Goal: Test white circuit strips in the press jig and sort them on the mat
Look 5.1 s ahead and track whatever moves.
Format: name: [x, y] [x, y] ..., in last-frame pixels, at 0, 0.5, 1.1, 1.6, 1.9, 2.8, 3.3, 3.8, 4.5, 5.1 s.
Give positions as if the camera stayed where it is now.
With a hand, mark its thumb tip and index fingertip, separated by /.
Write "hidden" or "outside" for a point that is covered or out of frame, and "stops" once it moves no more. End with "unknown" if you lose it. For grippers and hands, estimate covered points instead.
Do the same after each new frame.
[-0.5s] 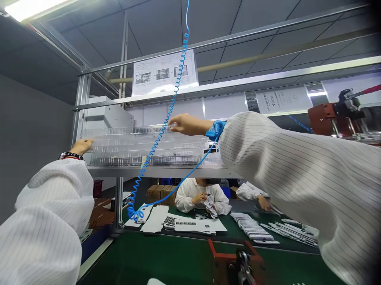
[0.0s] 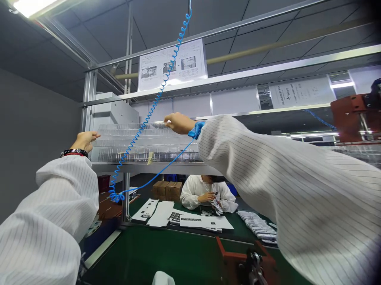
clear plastic compartment tray: [143, 136] [148, 138] [146, 137] [145, 138] [145, 133] [169, 120] [207, 92] [173, 59] [161, 79] [142, 141]
clear plastic compartment tray: hidden hidden hidden hidden hidden hidden hidden [175, 117] [175, 117] [190, 121]
left hand: [104, 130]/[102, 129] [98, 134]/[97, 134] [91, 131]/[94, 133] [95, 134]/[91, 135] unknown
right hand: [167, 124]/[165, 124] [168, 123]/[165, 123] [167, 140]/[166, 127] [160, 129]/[165, 127] [161, 120]/[164, 118] unknown

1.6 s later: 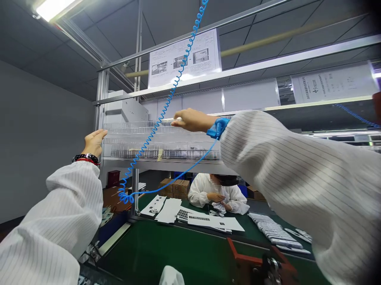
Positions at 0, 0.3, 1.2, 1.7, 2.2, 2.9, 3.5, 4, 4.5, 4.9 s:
clear plastic compartment tray: [155, 135] [155, 130] [180, 117] [222, 85] [185, 51] [172, 73] [152, 137] [144, 140] stops
clear plastic compartment tray: hidden hidden hidden hidden [189, 112] [189, 112] [203, 117] [196, 120] [193, 121] [195, 124]
right hand: [170, 126]/[175, 123] [171, 116]/[174, 115] unknown

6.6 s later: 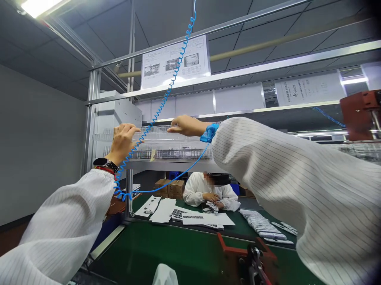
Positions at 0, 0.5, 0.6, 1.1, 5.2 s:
clear plastic compartment tray: [176, 132] [175, 132] [176, 132] [181, 127] [187, 130]
left hand: [143, 139]/[140, 131] [146, 144]/[135, 126] [146, 144]/[135, 125] [139, 142]/[131, 131] [152, 137]/[129, 121]

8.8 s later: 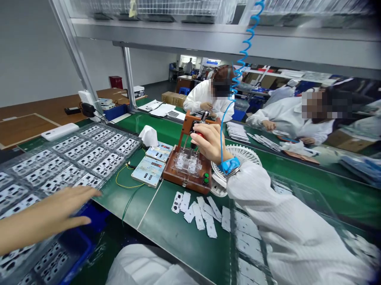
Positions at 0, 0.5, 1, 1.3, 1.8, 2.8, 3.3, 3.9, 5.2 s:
red-handled press lever: [199, 136] [210, 98] stops
white circuit strip: [177, 202] hidden hidden hidden hidden hidden hidden [177, 199] [182, 163]
white circuit strip: [186, 202] [186, 202] [186, 202] [186, 202] [186, 202] [186, 202] [186, 202] [186, 202] [193, 167]
left hand: [91, 211]/[98, 197] [187, 228]/[195, 201] [193, 227]/[198, 204] [191, 224]/[197, 202] [187, 222]/[195, 201] unknown
right hand: [194, 137]/[189, 134] [218, 93]/[218, 91] [192, 172]/[187, 167] [187, 169]/[187, 164] [177, 169]/[178, 158] unknown

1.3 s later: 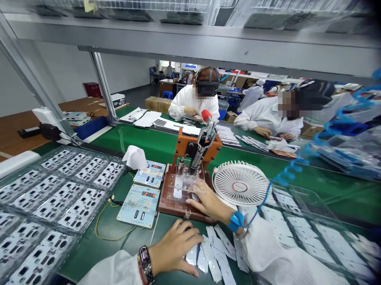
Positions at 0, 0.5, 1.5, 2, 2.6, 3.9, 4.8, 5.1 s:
white circuit strip: hidden hidden hidden hidden [180, 238] [180, 189] stops
white circuit strip: [192, 253] [192, 253] [192, 253] [192, 253] [192, 253] [193, 193] stops
left hand: [203, 282]/[204, 241] [197, 276]/[201, 239] unknown
right hand: [187, 200]/[185, 191] [175, 201]/[174, 185] unknown

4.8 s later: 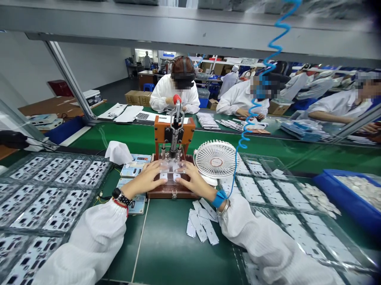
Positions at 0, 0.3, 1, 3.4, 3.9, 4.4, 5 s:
tray of white plates with black cutouts: [42, 196] [42, 196] [42, 196] [42, 196] outside outside outside
red-handled press lever: [177, 100] [177, 100] [178, 92] [174, 147] stops
left hand: [166, 179]/[170, 167] [166, 178]/[171, 167] [135, 187]/[138, 175] outside/[73, 267] outside outside outside
right hand: [176, 179]/[174, 172] [177, 177]/[174, 171] [163, 71]/[162, 78] [215, 212]/[211, 209] [214, 217]/[209, 203] [213, 219]/[207, 205] [211, 211]/[207, 200]

